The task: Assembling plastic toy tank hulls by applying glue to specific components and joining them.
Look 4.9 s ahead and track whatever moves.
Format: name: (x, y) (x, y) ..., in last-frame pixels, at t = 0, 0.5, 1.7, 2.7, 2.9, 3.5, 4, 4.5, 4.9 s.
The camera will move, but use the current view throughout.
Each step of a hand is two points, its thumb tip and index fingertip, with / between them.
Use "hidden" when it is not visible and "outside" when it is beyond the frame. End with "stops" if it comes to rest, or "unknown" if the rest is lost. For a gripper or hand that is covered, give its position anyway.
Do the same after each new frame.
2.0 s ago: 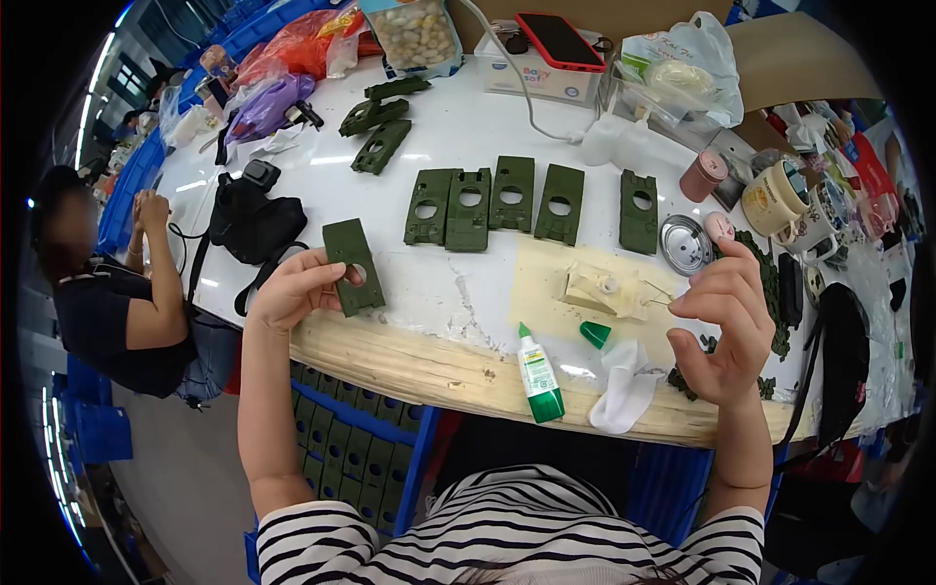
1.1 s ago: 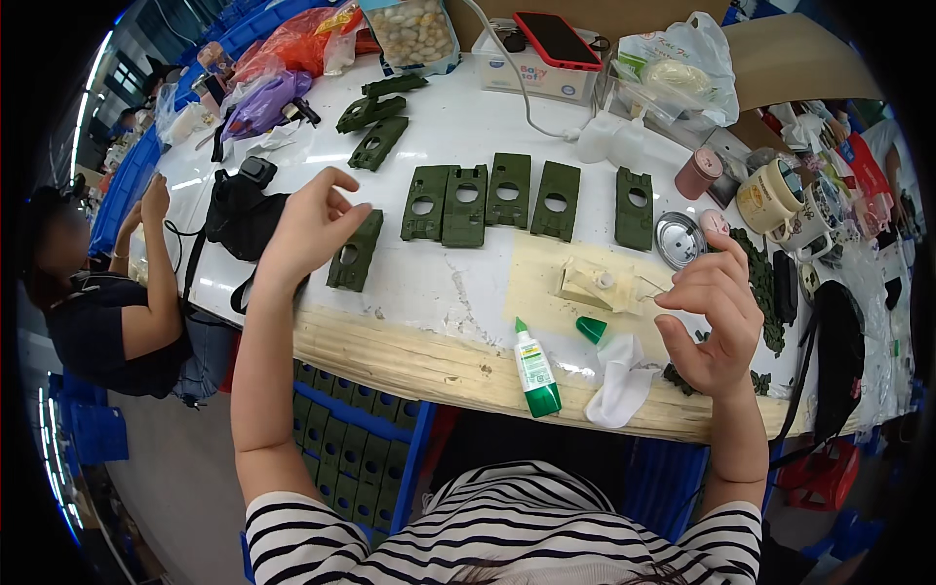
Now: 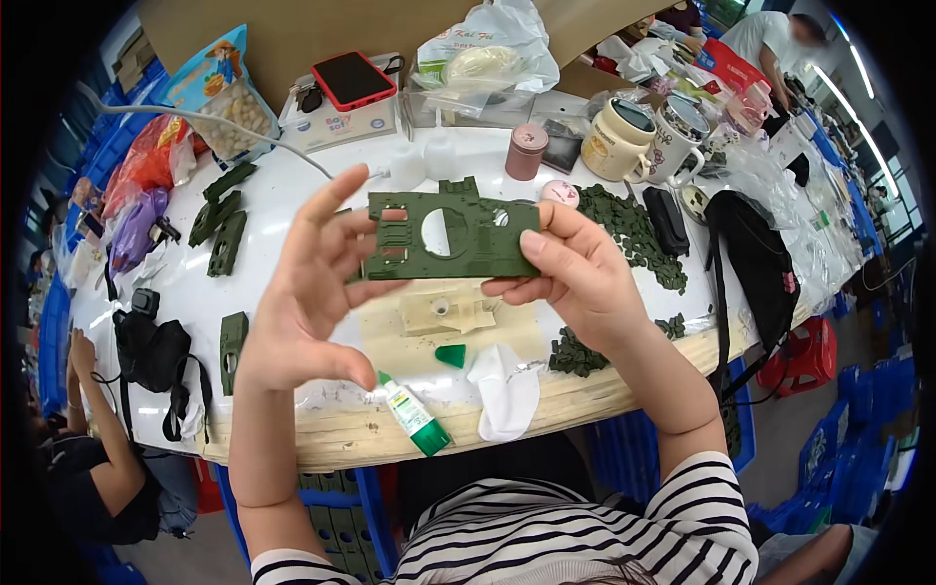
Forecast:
green plastic tank hull: (450, 235) (456, 365) (425, 327) (430, 337) (430, 338) (431, 343) stops
small green hatch cover: hidden hidden (508, 295) (489, 302) (487, 307) (483, 315) (479, 316) stops
left hand: (375, 372)/(352, 169) (480, 411)/(479, 318) (452, 360)/(440, 281) (463, 371)/(446, 290) (463, 370)/(447, 293) (467, 378)/(450, 300) (470, 382)/(453, 303) stops
right hand: (523, 241)/(504, 241) (602, 229)/(611, 227) (516, 303)/(503, 275) (504, 306)/(489, 287) (503, 311)/(493, 298) (499, 328)/(502, 315) (492, 327)/(498, 316) stops

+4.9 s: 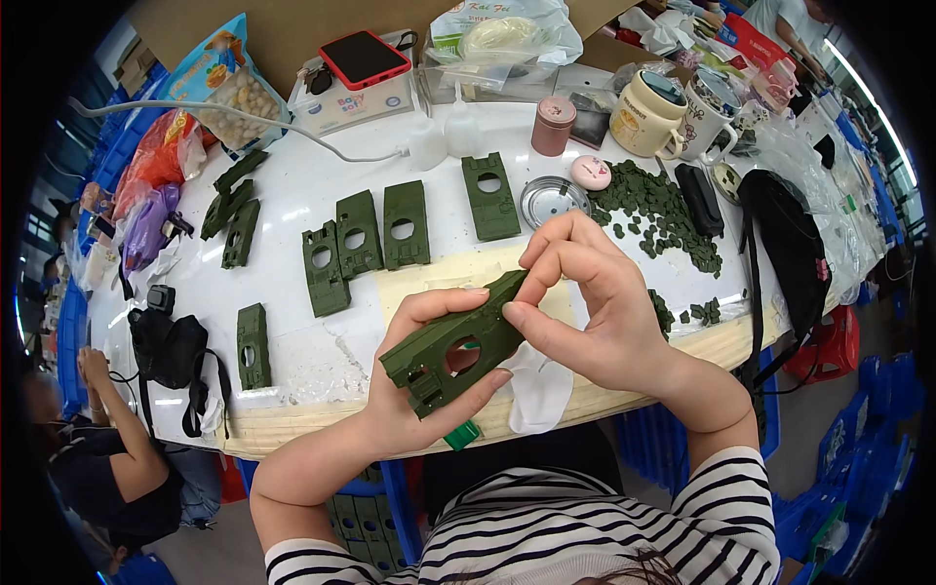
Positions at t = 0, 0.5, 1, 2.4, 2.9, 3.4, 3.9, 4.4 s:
green plastic tank hull: (456, 342) (458, 332) hidden (498, 343) (509, 353) stops
small green plastic piece: hidden hidden hidden (541, 281) (517, 323) (508, 334) (492, 348) (488, 349)
right hand: (517, 316)/(534, 303) (602, 325)/(612, 308) (598, 329)/(599, 324) (554, 283)/(533, 261) (540, 326)/(523, 308) (526, 335)/(527, 325) (517, 357)/(522, 343) (512, 357)/(519, 343)

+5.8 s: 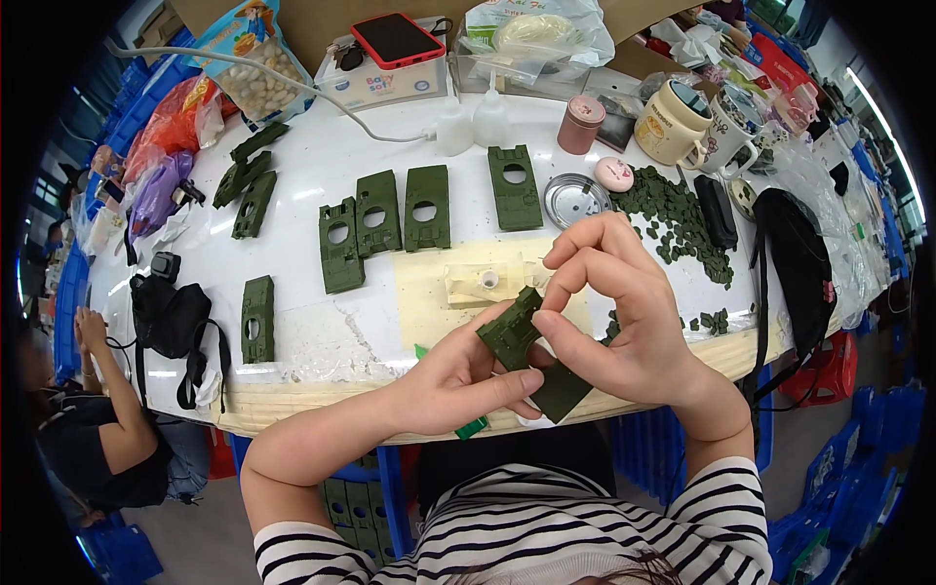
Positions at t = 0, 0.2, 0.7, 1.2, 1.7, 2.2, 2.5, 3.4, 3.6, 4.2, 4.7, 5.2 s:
green plastic tank hull: (532, 352) (533, 359) (533, 366) (530, 367) (525, 363) (497, 337) (491, 353) (423, 255) (421, 250) (442, 268) (453, 272) (454, 275)
small green plastic piece: hidden hidden hidden (696, 324) (703, 282) (539, 260) (536, 293) (546, 234) (529, 253) (539, 263) (524, 309) (518, 312)
left hand: (538, 378)/(553, 305) (537, 379)/(555, 307) (534, 388)/(555, 314) (530, 388)/(546, 319) (516, 364)/(543, 318) (479, 324)/(511, 285) (478, 324)/(513, 316) (447, 280)/(435, 197) (441, 271)/(435, 191) (465, 298)/(456, 218) (470, 304)/(471, 228) (477, 313)/(478, 232)
right hand: (547, 326)/(561, 312) (540, 335)/(552, 313) (528, 352)/(541, 324) (700, 322)/(705, 313) (706, 288)/(706, 284) (559, 261)/(553, 259) (550, 292)/(541, 291) (546, 246)/(535, 221) (543, 263)/(527, 238) (553, 272)/(546, 256) (542, 314)/(549, 302) (539, 323)/(549, 312)

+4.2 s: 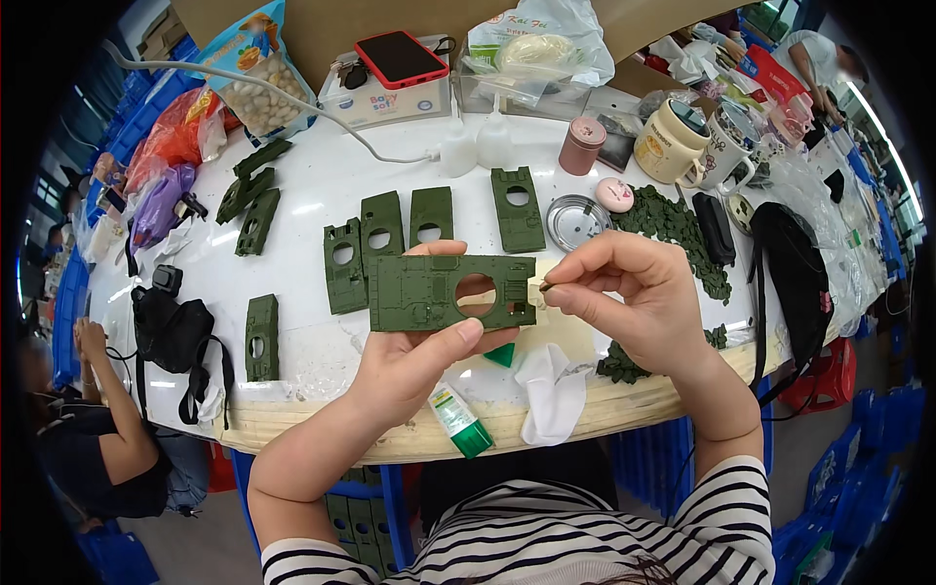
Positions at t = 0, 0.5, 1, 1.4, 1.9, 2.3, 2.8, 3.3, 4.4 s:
green plastic tank hull: (450, 292) (462, 296) (463, 299) (463, 299) (464, 302) (463, 304) (462, 299) (506, 249) (297, 361)
small green plastic piece: (546, 288) (531, 333) (525, 335) (524, 333) (524, 335) (523, 335) hidden hidden hidden
left hand: (474, 322)/(463, 242) (478, 329)/(478, 252) (485, 336)/(485, 256) (489, 337)/(485, 259) (487, 339)/(486, 259) (487, 340)/(489, 260) (480, 339)/(483, 254) (465, 297)/(465, 222) (286, 355)/(271, 340)
right hand: (559, 297)/(552, 281) (549, 338)/(555, 326) (545, 345)/(555, 335) (547, 341)/(557, 331) (546, 343)/(558, 331) (543, 340)/(562, 325) (538, 358)/(537, 261) (555, 314)/(581, 224) (516, 365)/(512, 301)

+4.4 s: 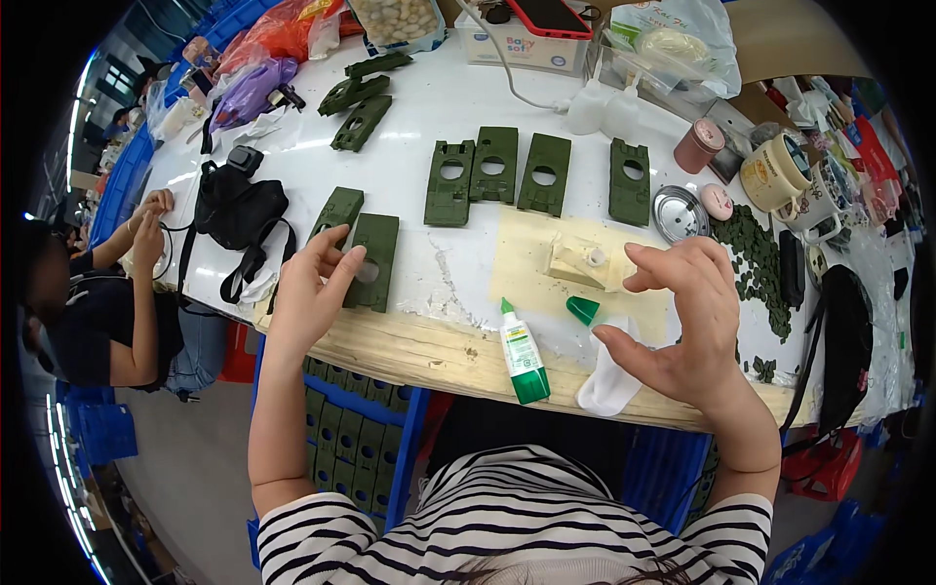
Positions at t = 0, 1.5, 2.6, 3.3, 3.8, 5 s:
green plastic tank hull: (371, 262) (363, 235) stops
green plastic tank hull: (449, 183) (551, 264) (618, 333) (617, 301) (620, 327) (612, 363)
small green hatch cover: hidden hidden hidden (673, 261) (667, 280) (637, 332)
left hand: (360, 253)/(345, 237) (479, 304)/(443, 147) (615, 364)/(651, 283) (617, 313)/(641, 250) (620, 315)/(645, 307) (623, 355)/(637, 351)
right hand: (606, 321)/(632, 253) (612, 312)/(640, 232) (741, 270)/(743, 261) (686, 279)/(685, 257) (679, 282)/(671, 270) (655, 343)/(658, 332)

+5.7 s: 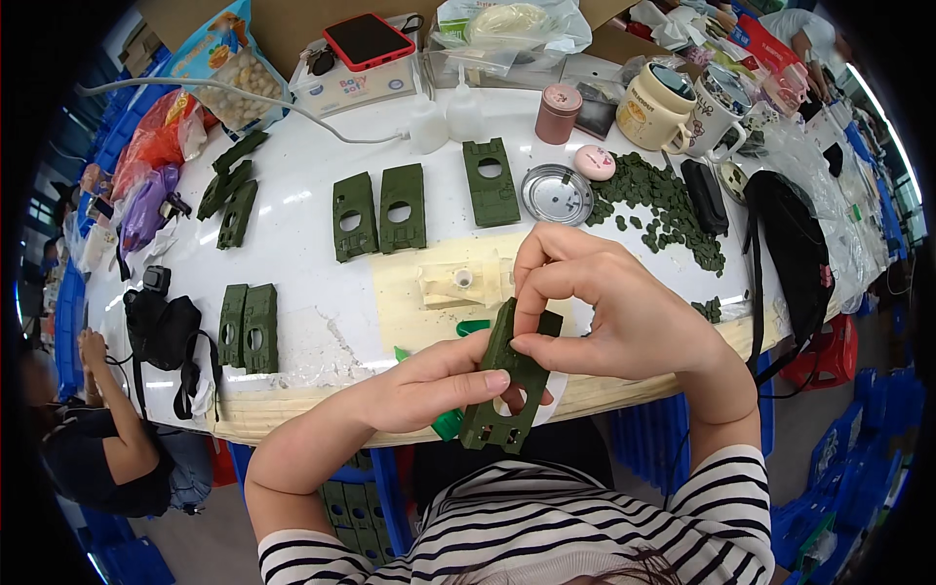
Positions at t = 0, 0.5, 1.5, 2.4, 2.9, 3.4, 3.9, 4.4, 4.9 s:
green plastic tank hull: (510, 376) (513, 374) (492, 347) (423, 273) (421, 275) (424, 277) (452, 299) (462, 296) (485, 324)
small green plastic piece: hidden hidden hidden (522, 298) (527, 284) (524, 280) (541, 276) hidden hidden
left hand: (509, 374)/(542, 364) (507, 380)/(538, 353) (480, 350)/(518, 290) (400, 282)/(417, 209) (401, 294)/(407, 209) (404, 296)/(413, 211) (386, 279)/(481, 275) (359, 259)/(479, 239) (455, 366)/(477, 260)
right hand: (533, 347)/(539, 334) (536, 336)/(551, 319) (616, 282)/(617, 280) (539, 311)/(520, 283) (540, 285)/(526, 271) (538, 293)/(517, 270) (560, 280)/(546, 255) (552, 292)/(546, 283) (596, 234)/(585, 216)

